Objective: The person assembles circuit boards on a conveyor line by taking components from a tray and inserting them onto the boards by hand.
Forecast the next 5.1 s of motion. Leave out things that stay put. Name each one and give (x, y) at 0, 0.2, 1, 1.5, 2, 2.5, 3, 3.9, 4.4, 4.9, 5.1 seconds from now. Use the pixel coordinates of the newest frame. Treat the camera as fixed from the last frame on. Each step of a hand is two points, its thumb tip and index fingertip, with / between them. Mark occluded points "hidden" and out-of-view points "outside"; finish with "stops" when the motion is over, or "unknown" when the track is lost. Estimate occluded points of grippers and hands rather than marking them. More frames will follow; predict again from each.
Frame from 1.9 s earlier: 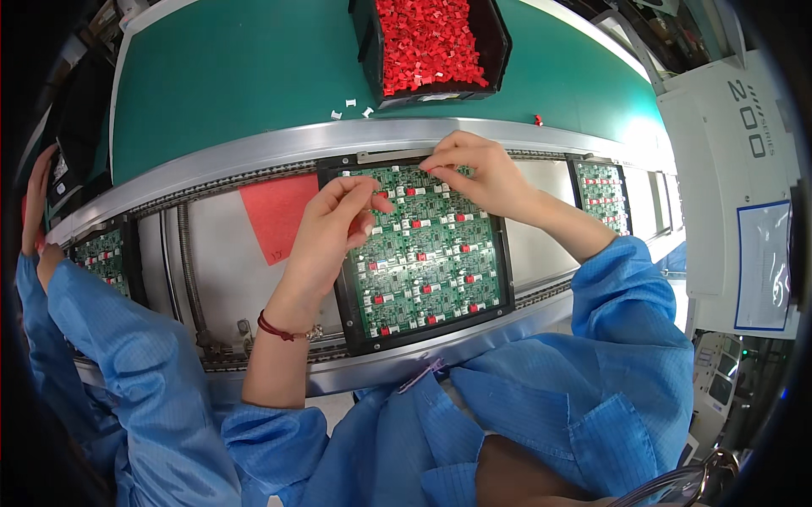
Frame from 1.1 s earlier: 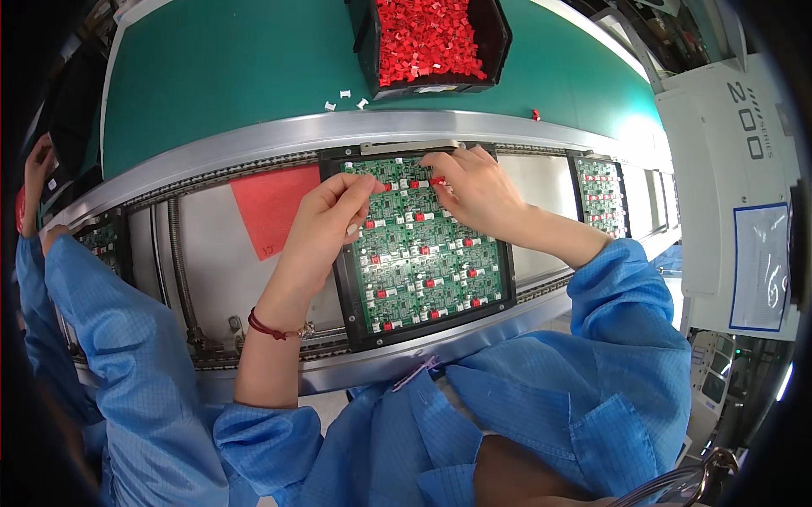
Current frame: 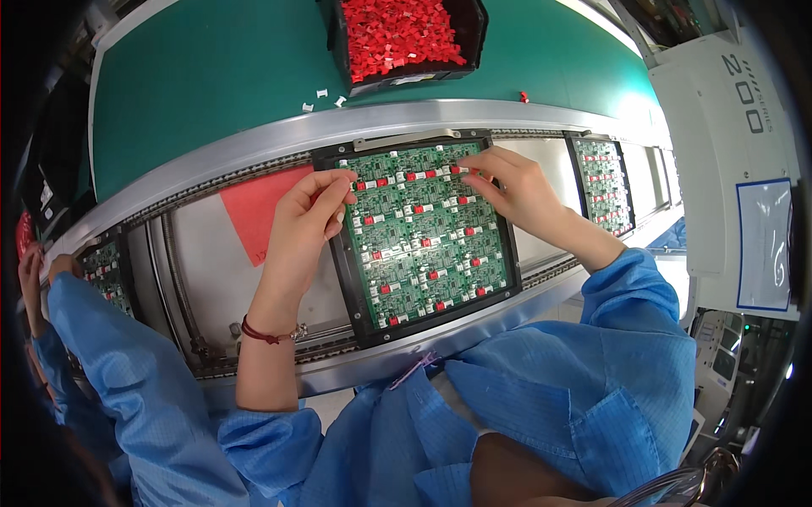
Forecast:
handful of small red connectors: (349, 186) (331, 193) hidden hidden (309, 201) (299, 210) (378, 192) (383, 216) stops
small red connector: hidden hidden hidden hidden hidden hidden hidden hidden (481, 64) (455, 190) (453, 194)
left hand: (343, 182)/(352, 177) (341, 188)/(348, 178) (332, 190)/(336, 185) (326, 191)/(333, 185) (326, 197)/(330, 186) (323, 204)/(327, 191) (399, 195)/(393, 187) (376, 219)/(376, 216) (377, 223)/(373, 219) stops
right hand: (471, 183)/(467, 169) (490, 198)/(490, 189) (482, 203)/(480, 194) (483, 207)/(480, 200) (483, 206)/(480, 199) (501, 193)/(511, 191) (498, 169)/(493, 159) (450, 56)/(450, 52) (472, 66)/(466, 53) (441, 201)/(436, 189) (437, 212)/(434, 203)

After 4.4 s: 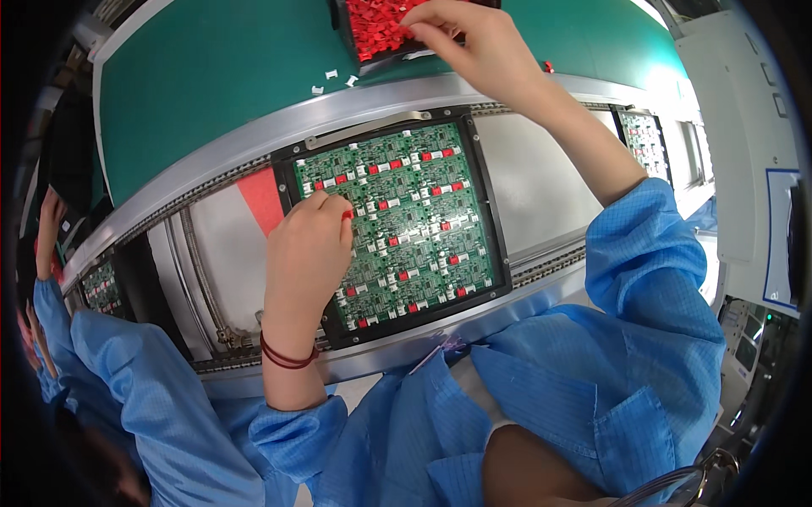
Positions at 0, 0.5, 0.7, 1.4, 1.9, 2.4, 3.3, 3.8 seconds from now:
handful of small red connectors: (346, 215) (351, 216) (350, 215) (351, 217) (344, 217) (338, 210) (327, 196) hidden
small red connector: (407, 30) (403, 187) (407, 190) (406, 198) (397, 206) (399, 204) (402, 201) (334, 217)
left hand: (344, 220)/(341, 216) (347, 223)/(344, 216) (346, 224)/(343, 215) (348, 225)/(344, 218) (347, 225)/(343, 215) (381, 197)/(380, 207) (316, 186)/(330, 197) (312, 188)/(323, 174)
right hand: (417, 33)/(411, 20) (409, 193)/(405, 180) (408, 206)/(404, 195) (411, 202)/(392, 181) (411, 208)/(391, 191) (436, 186)/(419, 172) (420, 200)/(399, 177) (466, 172)/(472, 148)

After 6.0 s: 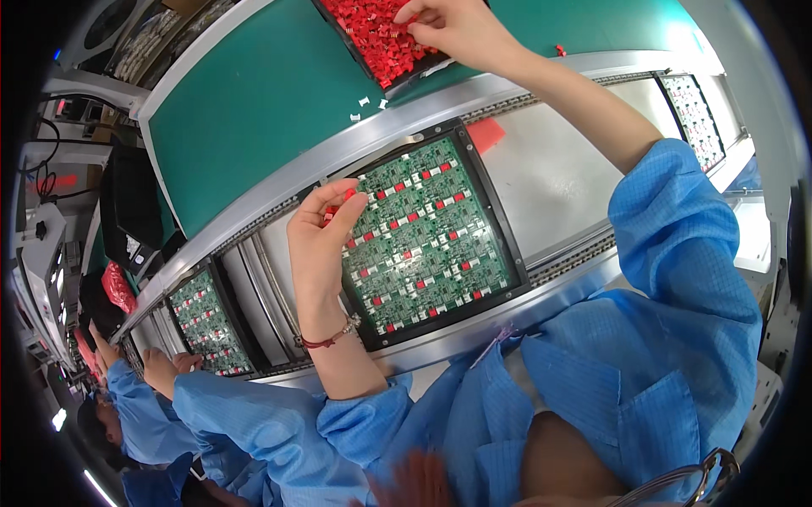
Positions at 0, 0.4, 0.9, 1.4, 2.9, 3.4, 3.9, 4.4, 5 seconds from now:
handful of small red connectors: (335, 208) (314, 231) (334, 239) (362, 267) (377, 267) stops
small red connector: (410, 25) (489, 227) (479, 231) (484, 230) (471, 224) (475, 220) (470, 218) (469, 220) (474, 224)
left hand: (357, 196)/(354, 183) (337, 208)/(331, 204) (356, 226)/(350, 220) (376, 264)/(368, 259) (381, 273)/(375, 269) stops
right hand: (410, 30)/(404, 24) (495, 216)/(478, 222) (491, 234)/(476, 227) (492, 231)/(479, 227) (479, 226)/(469, 223) (483, 230)/(473, 222) (486, 236)/(479, 223) (484, 238)/(477, 223) (507, 218)/(484, 212)

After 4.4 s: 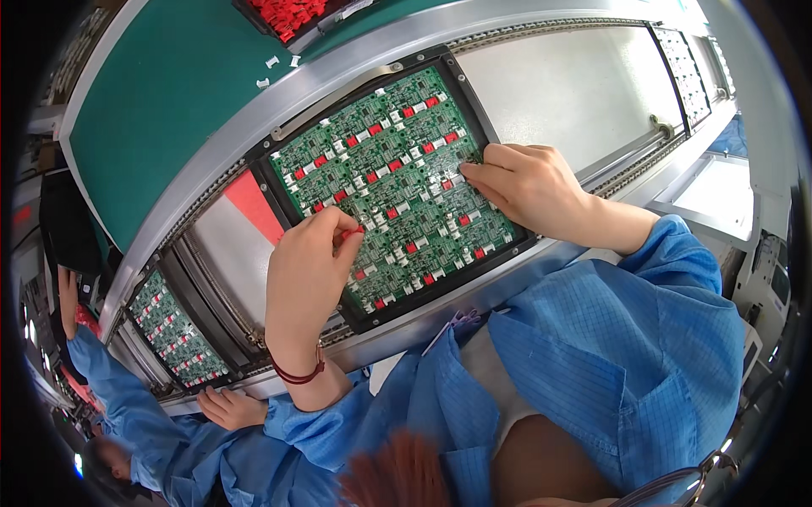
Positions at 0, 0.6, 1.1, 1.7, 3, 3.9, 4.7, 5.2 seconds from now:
green circuit board panel in black carrier: (391, 191) (391, 191) (391, 191) (391, 191) (391, 191) (391, 191) (374, 212) (323, 236)
handful of small red connectors: (348, 233) (348, 232) (353, 232) (310, 221) (329, 246) (385, 268) (284, 218) (265, 200)
small red connector: (462, 169) (369, 252) stops
small red connector: hidden (517, 154) (458, 184) (430, 192) (415, 201) (320, 273) stops
left hand: (355, 238)/(346, 236) (356, 238)/(347, 234) (359, 237)/(351, 233) (326, 218)/(331, 203) (352, 248)/(351, 231) (381, 272)/(375, 273) (270, 235)/(257, 191) (248, 212)/(255, 182)
right hand: (478, 188)/(470, 171) (511, 167)/(483, 160) (472, 179)/(464, 167) (435, 202)/(420, 193) (426, 208)/(420, 198) (419, 184)/(408, 168) (481, 183)/(486, 180) (295, 38)/(300, 32)

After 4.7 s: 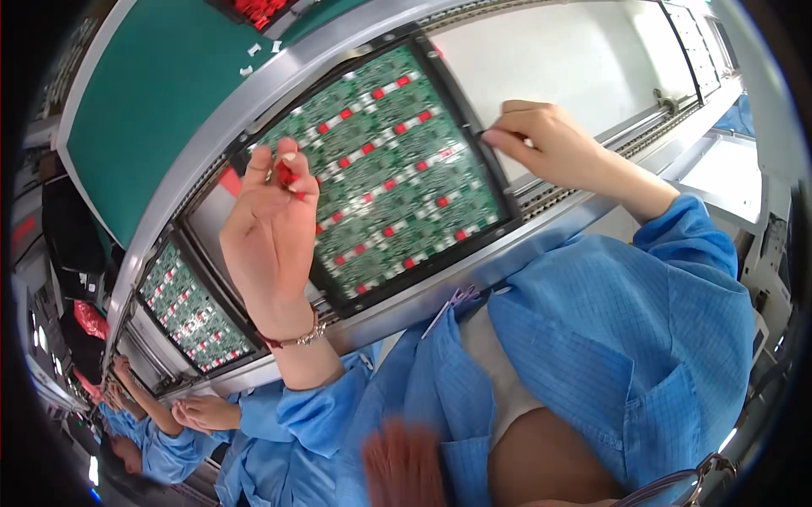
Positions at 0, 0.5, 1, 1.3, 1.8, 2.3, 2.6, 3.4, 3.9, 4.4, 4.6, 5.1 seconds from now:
green circuit board panel in black carrier: (381, 171) (332, 193) stops
handful of small red connectors: (287, 176) (267, 160) (306, 174) (298, 183) (297, 198) (324, 243) (344, 251) (351, 261) (354, 261) (279, 262) (271, 241) (279, 245)
small red connector: hidden hidden hidden hidden (211, 23) (385, 202) (384, 211) (388, 238) (402, 238) (406, 239) (391, 263) (391, 263)
left hand: (273, 194)/(259, 150) (250, 173)/(257, 142) (282, 178)/(299, 154) (277, 185)/(295, 165) (291, 191)/(302, 168) (350, 252)/(343, 234) (345, 261)/(340, 249) (346, 271)/(341, 267) (351, 269)/(342, 266) (312, 266)/(308, 236) (282, 259)/(282, 217) (284, 253)/(288, 223)
right hand: (491, 139)/(495, 137) (293, 1)/outside outside outside outside (404, 197)/(379, 205) (402, 208)/(386, 206) (403, 242)/(392, 229) (415, 239)/(414, 227) (420, 238)/(414, 229) (424, 214)/(386, 198) (395, 166)/(378, 165)

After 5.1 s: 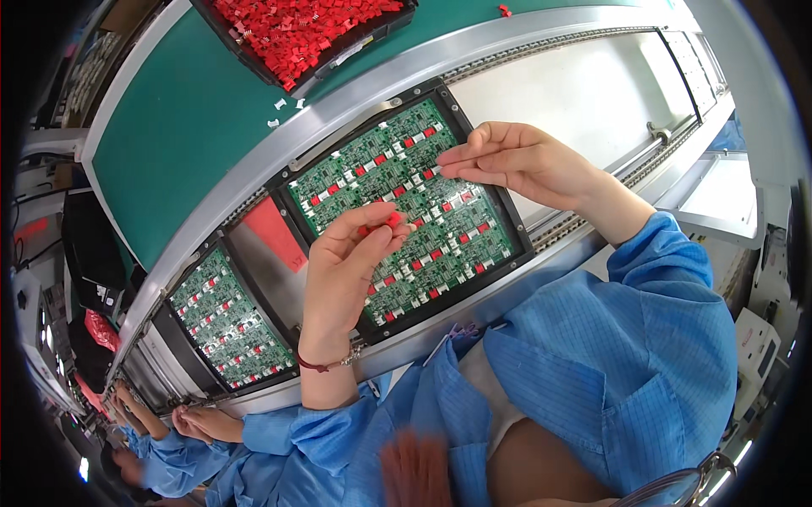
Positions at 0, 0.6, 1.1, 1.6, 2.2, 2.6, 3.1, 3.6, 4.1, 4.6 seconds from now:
handful of small red connectors: (378, 226) (361, 238) (357, 243) (383, 277) (409, 310) (412, 310) (389, 301) (363, 290) hidden hidden
small red connector: hidden (482, 182) (498, 221) (516, 220) (511, 250) (510, 256) (504, 263) (505, 262) hidden hidden
left hand: (383, 232)/(389, 206) (380, 243)/(387, 219) (384, 235)/(385, 228) (396, 296)/(381, 294) (410, 316)/(398, 313) (413, 316)/(402, 316) (398, 320)/(399, 304) (343, 289)/(355, 273) (378, 275)/(391, 247) (377, 283)/(389, 265)
right hand: (482, 158)/(472, 155) (491, 179)/(470, 182) (504, 219)/(488, 220) (520, 226)/(509, 225) (515, 258)/(513, 249) (515, 263)/(514, 255) (513, 269)/(510, 258) (513, 270)/(510, 259) (416, 292)/(391, 270) (393, 296)/(378, 282)

